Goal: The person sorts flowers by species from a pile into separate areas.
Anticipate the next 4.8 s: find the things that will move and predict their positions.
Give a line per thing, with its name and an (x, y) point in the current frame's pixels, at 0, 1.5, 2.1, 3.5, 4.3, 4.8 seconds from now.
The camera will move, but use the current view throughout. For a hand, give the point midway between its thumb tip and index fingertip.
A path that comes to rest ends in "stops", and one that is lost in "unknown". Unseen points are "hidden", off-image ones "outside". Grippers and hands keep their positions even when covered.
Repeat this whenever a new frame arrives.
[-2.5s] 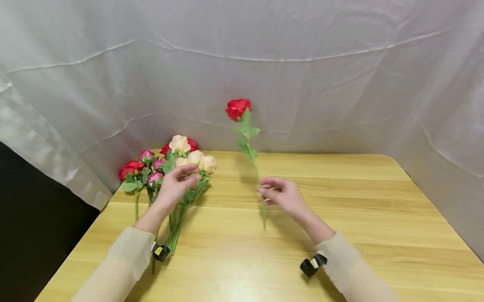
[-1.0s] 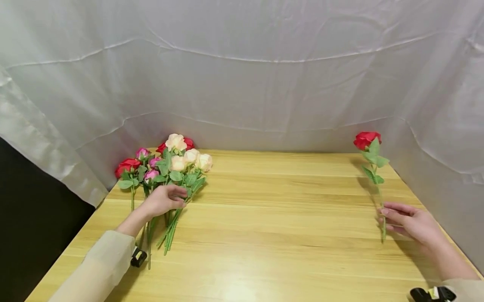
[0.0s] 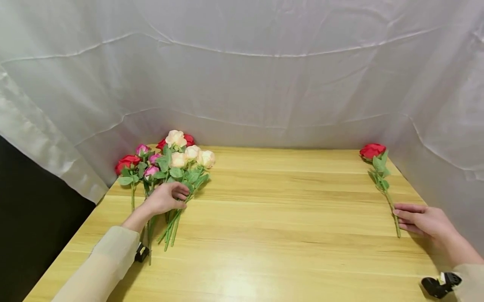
peach rose with leaves: (188, 190) (195, 174) (214, 159) (262, 156) (281, 156) (313, 157)
left hand: (190, 199) (195, 182) (215, 168) (264, 167) (253, 168) (222, 171)

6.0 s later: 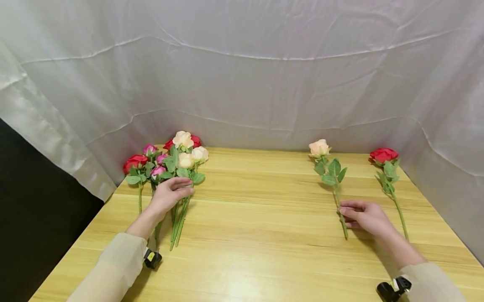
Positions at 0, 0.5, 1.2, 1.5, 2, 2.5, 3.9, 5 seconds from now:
cream rose with bare stem: (190, 194) (190, 194) (190, 193) (190, 193) (189, 193) (188, 192) (210, 172) (250, 167)
left hand: (193, 184) (194, 186) (194, 189) (194, 189) (192, 189) (192, 187) (209, 170) (249, 161)
right hand: (341, 207) (337, 208) (336, 209) (336, 210) (336, 209) (336, 209) (286, 192) (248, 194)

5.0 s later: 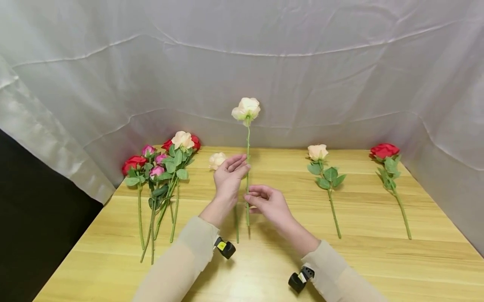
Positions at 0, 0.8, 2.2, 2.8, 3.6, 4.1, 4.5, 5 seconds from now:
cream rose with bare stem: (248, 166) (270, 161) (347, 182) (338, 187) stops
cream rose with leaves: (231, 192) (231, 192) (231, 192) (234, 190) (231, 185) (231, 186) (229, 187) (229, 179)
left hand: (247, 160) (238, 160) (231, 194) (231, 188) stops
right hand: (248, 193) (272, 193) (348, 205) (344, 208) (341, 211) (341, 211) (341, 211) (344, 204)

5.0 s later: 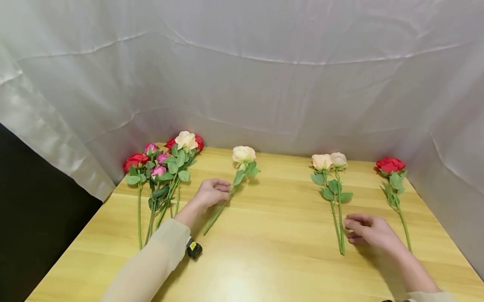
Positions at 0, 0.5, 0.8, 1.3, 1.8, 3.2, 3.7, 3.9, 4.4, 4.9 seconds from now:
cream rose with leaves: (234, 186) (238, 174) (248, 175) (259, 178) (261, 179) (317, 177) (339, 186) (343, 188) (342, 192) (342, 193)
left hand: (232, 191) (236, 179) (248, 180) (258, 185) (261, 185) (230, 173) (189, 167) (175, 167) (172, 177) (176, 178)
right hand: (347, 217) (323, 188) (291, 191) (262, 205) (264, 206) (316, 202) (340, 207) (346, 210) (348, 214) (346, 216)

